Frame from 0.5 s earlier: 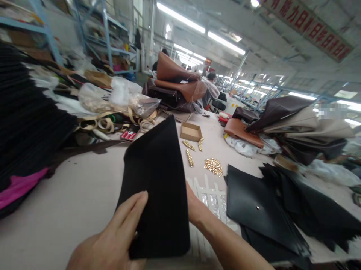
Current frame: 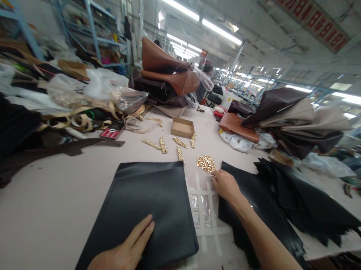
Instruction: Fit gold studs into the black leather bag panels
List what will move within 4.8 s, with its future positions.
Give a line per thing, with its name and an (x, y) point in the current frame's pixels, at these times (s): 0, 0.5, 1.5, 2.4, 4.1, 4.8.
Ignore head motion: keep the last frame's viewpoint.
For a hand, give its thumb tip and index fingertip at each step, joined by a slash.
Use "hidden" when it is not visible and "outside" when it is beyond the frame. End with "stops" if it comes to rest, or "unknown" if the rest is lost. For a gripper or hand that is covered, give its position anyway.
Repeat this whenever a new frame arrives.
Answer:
black leather panel: (143, 208) (147, 217) (145, 215) (147, 210) (235, 199) (242, 200)
small gold stud piece: hidden hidden (151, 226) (152, 221) (252, 207) (259, 210)
right hand: (215, 177)/(212, 177) (216, 174)/(215, 173) (154, 222)/(152, 229) (155, 222)/(152, 224) (284, 203)/(285, 204) (283, 202)/(280, 206)

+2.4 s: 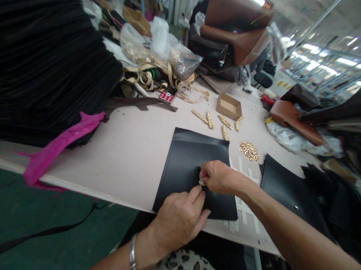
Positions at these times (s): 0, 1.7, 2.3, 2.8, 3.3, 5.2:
black leather panel: (196, 171) (274, 193) (283, 197) (295, 213) (311, 233) (306, 232)
stack of studded black leather panels: (290, 199) (290, 199) (290, 199) (290, 199) (297, 230) (298, 232)
small gold stud piece: (201, 181) (287, 203) (295, 208) (312, 226) (334, 249) (339, 250)
right hand: (204, 182)/(202, 183) (333, 214)/(330, 215) (332, 212)/(323, 215) unknown

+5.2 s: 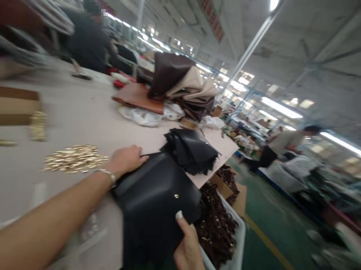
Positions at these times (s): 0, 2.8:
black leather panel: (155, 206) (187, 209)
stack of studded black leather panels: (153, 211) (186, 213)
small gold stud piece: (177, 196) (204, 192)
left hand: (145, 158)/(139, 156) (127, 169)/(122, 178)
right hand: (178, 215)/(175, 208) (208, 213)/(203, 198)

